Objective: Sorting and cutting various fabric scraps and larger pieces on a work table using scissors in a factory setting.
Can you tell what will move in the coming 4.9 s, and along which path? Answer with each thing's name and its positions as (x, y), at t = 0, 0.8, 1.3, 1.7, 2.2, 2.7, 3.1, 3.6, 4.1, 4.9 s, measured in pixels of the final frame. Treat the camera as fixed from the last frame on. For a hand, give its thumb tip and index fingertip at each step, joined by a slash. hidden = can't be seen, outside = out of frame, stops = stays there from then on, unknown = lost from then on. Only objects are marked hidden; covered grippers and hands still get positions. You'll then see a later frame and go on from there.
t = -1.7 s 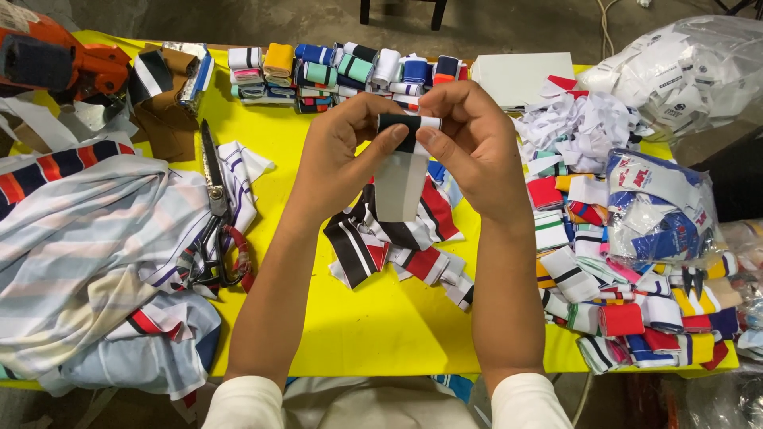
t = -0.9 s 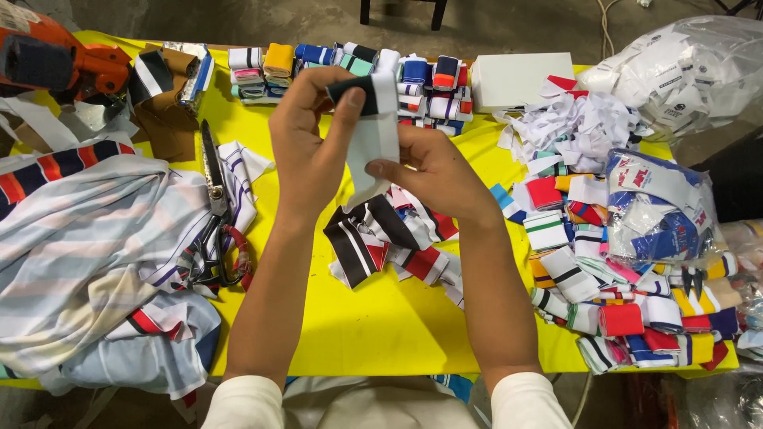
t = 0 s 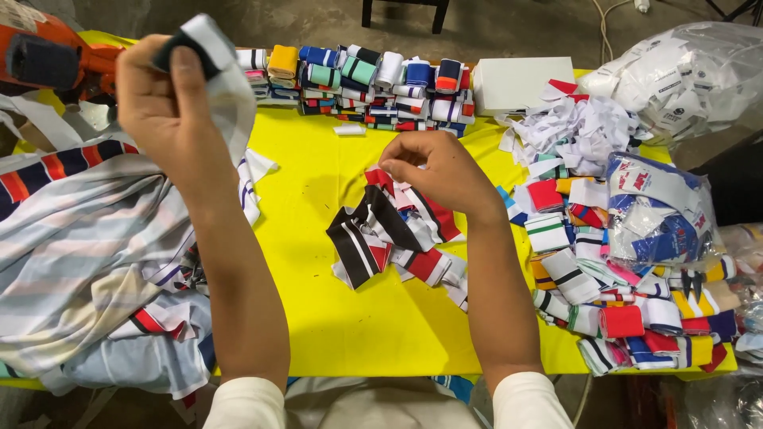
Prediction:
dark green and white fabric strip: (215, 69) (404, 131) (407, 138) (412, 150) (408, 149) (417, 150) (408, 125) (406, 129) (402, 122) (411, 150)
left hand: (186, 53)/(181, 53) (395, 119)/(402, 100) (401, 134)/(402, 112) (390, 140)/(400, 119) (386, 123)/(397, 107) (416, 136)/(422, 121) (406, 117)/(405, 104) (404, 116)/(412, 108) (411, 128)/(399, 103) (392, 131)/(412, 111)
right hand: (381, 165)/(378, 169) (412, 147)/(411, 116) (418, 135)/(418, 115) (427, 139)/(425, 116) (442, 144)/(433, 126) (435, 134)/(432, 122) (419, 120)/(403, 85) (419, 115)/(406, 90) (420, 116)/(417, 104) (450, 132)/(431, 118)

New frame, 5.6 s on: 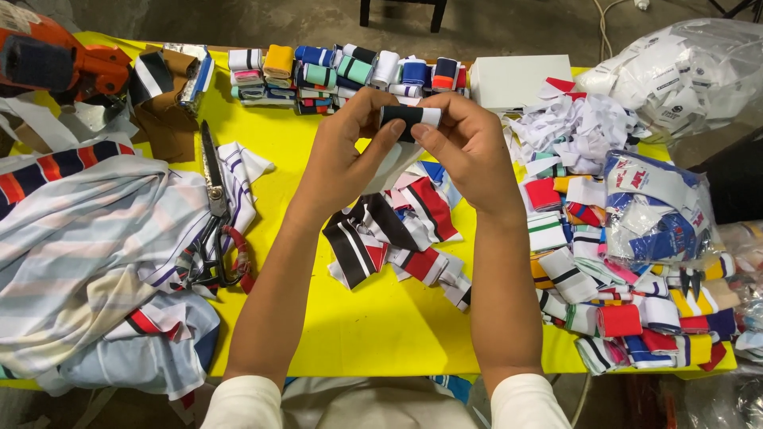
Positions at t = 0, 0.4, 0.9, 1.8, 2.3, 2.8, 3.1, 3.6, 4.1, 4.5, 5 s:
dark green and white fabric strip: (405, 125) (460, 106) (462, 99) (409, 141) (410, 149) (404, 141) (404, 137) (406, 124) (398, 137) (403, 140) (404, 130)
left hand: (397, 129)/(402, 107) (428, 151)/(424, 146) (401, 134)/(399, 110) (397, 139)/(398, 116) (378, 129)/(396, 118) (397, 133)/(404, 116) (397, 131)/(404, 112) (406, 136)/(399, 109) (378, 137)/(394, 116) (374, 126)/(408, 112) (393, 124)/(397, 113)
right hand: (417, 130)/(412, 116) (495, 85)/(500, 78) (469, 99)/(471, 96) (421, 132)/(416, 114) (451, 123)/(430, 117) (421, 127)/(416, 110) (415, 134)/(411, 124) (415, 131)/(412, 112) (435, 139)/(411, 119) (421, 131)/(422, 116) (420, 121)/(420, 98)

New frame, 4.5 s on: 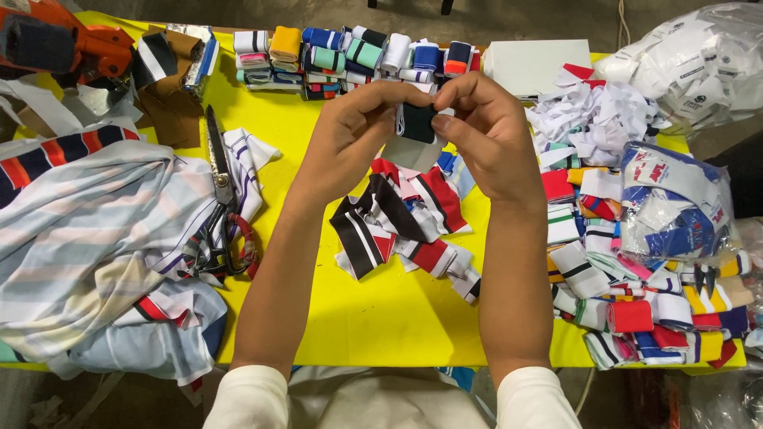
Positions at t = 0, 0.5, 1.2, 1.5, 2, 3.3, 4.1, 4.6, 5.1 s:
dark green and white fabric strip: (417, 129) (419, 117) (426, 120) (424, 124) (420, 107) (419, 98) (419, 101) (415, 99) (410, 120)
left hand: (387, 113)/(425, 99) (408, 111)/(411, 99) (413, 128)/(427, 98) (393, 112)/(425, 94) (417, 115)/(420, 95) (418, 104)/(407, 89) (419, 112)/(412, 94) (404, 107)/(407, 88) (407, 115)/(417, 97)
right hand: (437, 119)/(438, 103) (437, 109)/(437, 84) (436, 127)/(432, 99) (462, 130)/(440, 108) (434, 114)/(436, 86) (423, 115)/(423, 94) (425, 115)/(423, 97) (427, 115)/(422, 98) (421, 126)/(408, 113)

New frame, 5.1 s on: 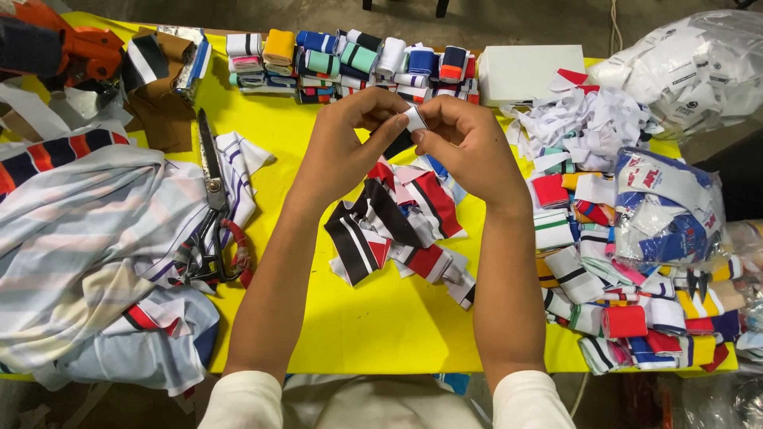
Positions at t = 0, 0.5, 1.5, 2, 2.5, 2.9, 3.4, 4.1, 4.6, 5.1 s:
dark green and white fabric strip: (405, 129) (405, 113) (325, 52) (231, 31) (228, 34) (228, 40) (232, 41) (239, 41) stops
red, black and white strip with pink back: (434, 206) (434, 206) (434, 206) (434, 206) (434, 206) (434, 206) (434, 206) (429, 199) (426, 194) (404, 180)
left hand: (401, 123)/(412, 106) (402, 104)/(400, 91) (421, 166)/(425, 157) (424, 160)/(420, 156) (423, 153)/(425, 156) (423, 157)/(425, 156) (427, 158)/(428, 159) (423, 171)/(425, 164) (397, 173)/(408, 160) (368, 182)/(372, 167)
right hand: (416, 134)/(402, 121) (415, 120)/(414, 101) (326, 48)/(327, 47) (234, 20)/(231, 21) (230, 18)/outside (237, 37)/(234, 10) (231, 40)/(226, 37) (233, 33)/(248, 37) (444, 88)/(443, 71) (399, 163)/(384, 159)

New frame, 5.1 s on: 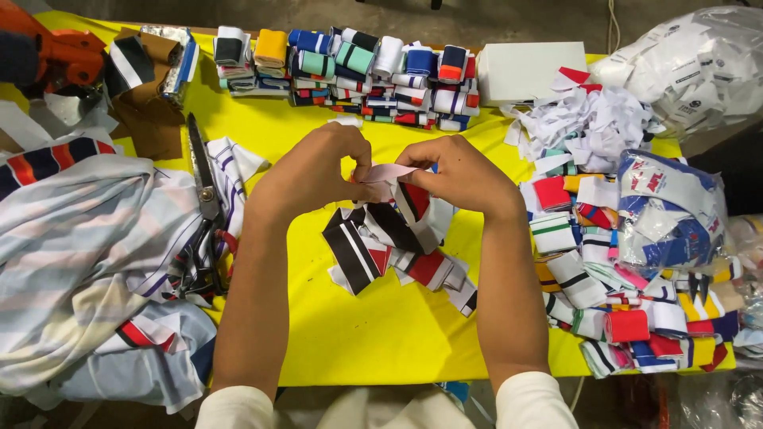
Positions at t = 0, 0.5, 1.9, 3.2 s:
red, black and white strip with pink back: (405, 191) (397, 173) (477, 119) (465, 180)
pale pastel striped cloth: (78, 262) (78, 262) (78, 262) (41, 198)
left hand: (369, 197)/(373, 182) (383, 164)/(390, 142) (270, 83)/(268, 75) outside
right hand: (401, 177)/(386, 171) (413, 152)/(398, 141) (720, 110)/(713, 100) (200, 256)/(213, 221)

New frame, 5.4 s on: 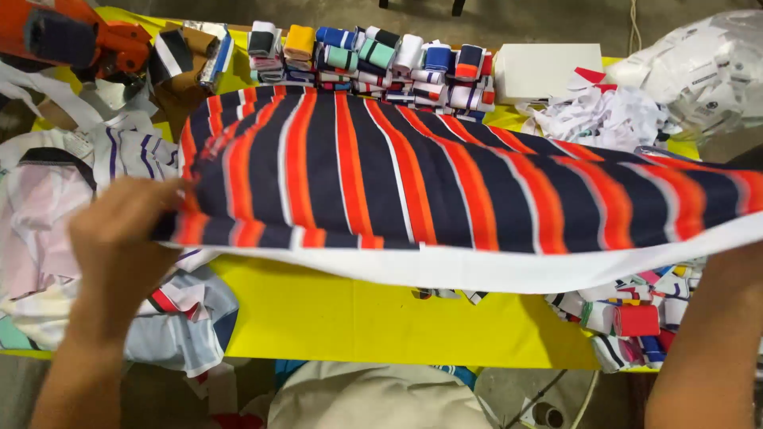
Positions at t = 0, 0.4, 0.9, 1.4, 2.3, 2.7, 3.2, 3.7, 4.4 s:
navy and orange striped fabric: (417, 185) (402, 185) (388, 192) (393, 193) (415, 217) (412, 216) (446, 211) (445, 200) (467, 218)
left hand: (192, 205)/(186, 185) (229, 275)/(243, 252) (303, 323)/(316, 301) (296, 323)/(312, 301) (417, 368)/(430, 334) (425, 357)/(437, 322) (335, 265)/(353, 242) (372, 262)/(390, 240) (436, 223)/(424, 186)
right hand: (742, 170)/(756, 162) (682, 213)/(679, 207) (579, 273)/(555, 253) (516, 328)/(486, 327) (493, 258)/(496, 242) (425, 341)/(437, 304) (554, 296)/(549, 263) (427, 238)/(403, 239) (491, 202)/(485, 183)

